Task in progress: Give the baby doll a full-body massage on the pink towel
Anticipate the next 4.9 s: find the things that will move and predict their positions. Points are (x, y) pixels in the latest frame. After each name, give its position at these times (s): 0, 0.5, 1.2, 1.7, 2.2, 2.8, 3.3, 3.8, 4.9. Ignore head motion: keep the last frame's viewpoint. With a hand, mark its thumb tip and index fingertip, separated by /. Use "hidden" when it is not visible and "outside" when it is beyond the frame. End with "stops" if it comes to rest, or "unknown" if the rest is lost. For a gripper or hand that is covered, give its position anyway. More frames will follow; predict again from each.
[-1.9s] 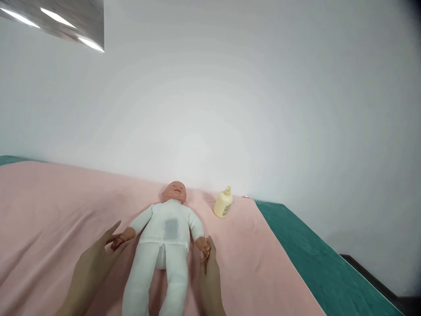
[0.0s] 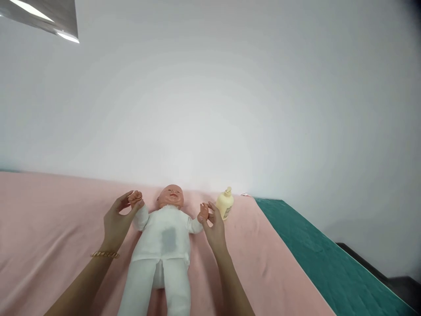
left hand: (141, 201)/(134, 194) (112, 257)/(101, 262) (118, 222)/(108, 213) (147, 190)/(144, 188) (153, 193)/(154, 195) (134, 203)/(127, 195) (112, 260)/(108, 256) (106, 257)/(102, 242) (151, 193)/(152, 194)
right hand: (203, 216)/(208, 203) (202, 264)/(209, 243) (214, 225)/(214, 218) (201, 196)/(202, 193) (196, 193)/(195, 192) (200, 210)/(204, 201) (203, 265)/(203, 246) (207, 258)/(209, 242) (194, 196)/(188, 201)

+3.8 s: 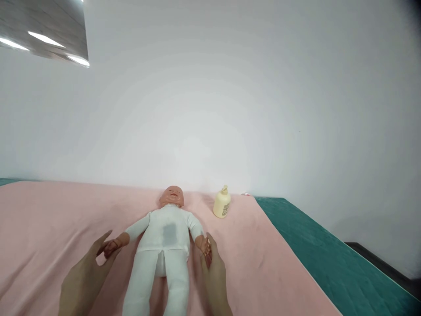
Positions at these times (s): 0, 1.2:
left hand: (115, 247)/(111, 236) (153, 194)/(154, 195)
right hand: (203, 247)/(205, 234) (193, 196)/(187, 200)

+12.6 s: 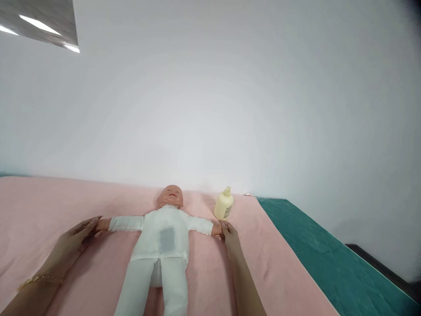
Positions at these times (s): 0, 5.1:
left hand: (98, 219)/(103, 217) (135, 276)/(130, 252)
right hand: (220, 221)/(219, 222) (178, 245)/(169, 236)

